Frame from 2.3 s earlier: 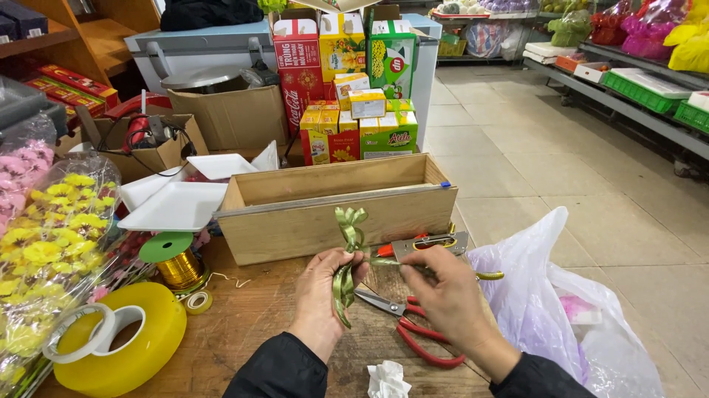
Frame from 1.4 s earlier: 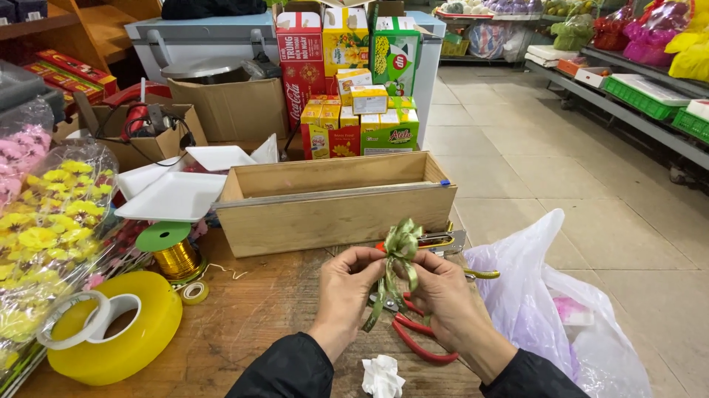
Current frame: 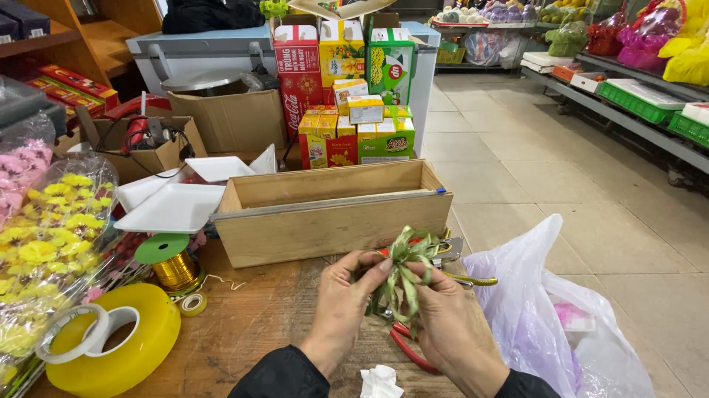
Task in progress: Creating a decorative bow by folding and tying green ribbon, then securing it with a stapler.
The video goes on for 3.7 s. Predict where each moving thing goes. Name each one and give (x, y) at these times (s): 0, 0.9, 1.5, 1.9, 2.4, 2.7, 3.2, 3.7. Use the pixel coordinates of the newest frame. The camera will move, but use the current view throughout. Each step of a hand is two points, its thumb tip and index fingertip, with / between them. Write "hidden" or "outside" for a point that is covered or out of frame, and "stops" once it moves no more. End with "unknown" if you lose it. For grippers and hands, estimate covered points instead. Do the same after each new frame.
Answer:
green ribbon bow: (403, 269) (410, 333) (403, 350) (385, 339) (384, 339) (383, 363) (391, 371) (390, 371)
left hand: (392, 265)/(386, 267) (408, 328)/(400, 326) (396, 342)/(392, 341) (392, 318)/(387, 322) (390, 319)/(382, 318) (399, 346)/(394, 342) (403, 359)/(398, 352) (403, 359)/(396, 352)
right hand: (403, 275)/(405, 267) (416, 280)/(414, 280) (430, 305)/(423, 311) (402, 337)/(396, 334) (415, 310)/(409, 310) (422, 318)/(415, 328) (418, 315)/(415, 322) (410, 313)/(419, 317)

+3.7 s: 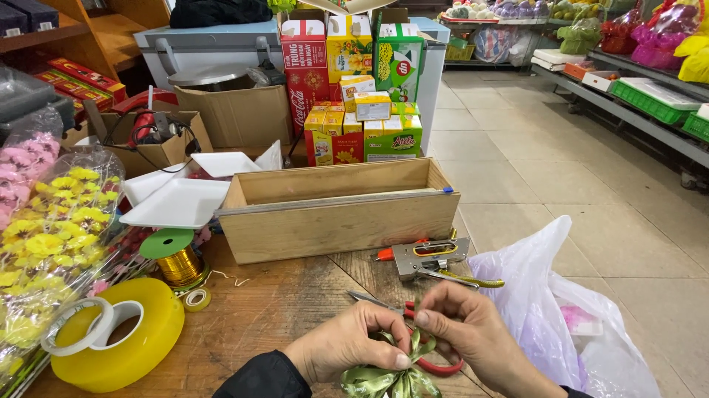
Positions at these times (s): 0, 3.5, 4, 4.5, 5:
green ribbon bow: (395, 375) hidden hidden outside outside
right hand: (416, 315)/(425, 319) outside outside outside outside

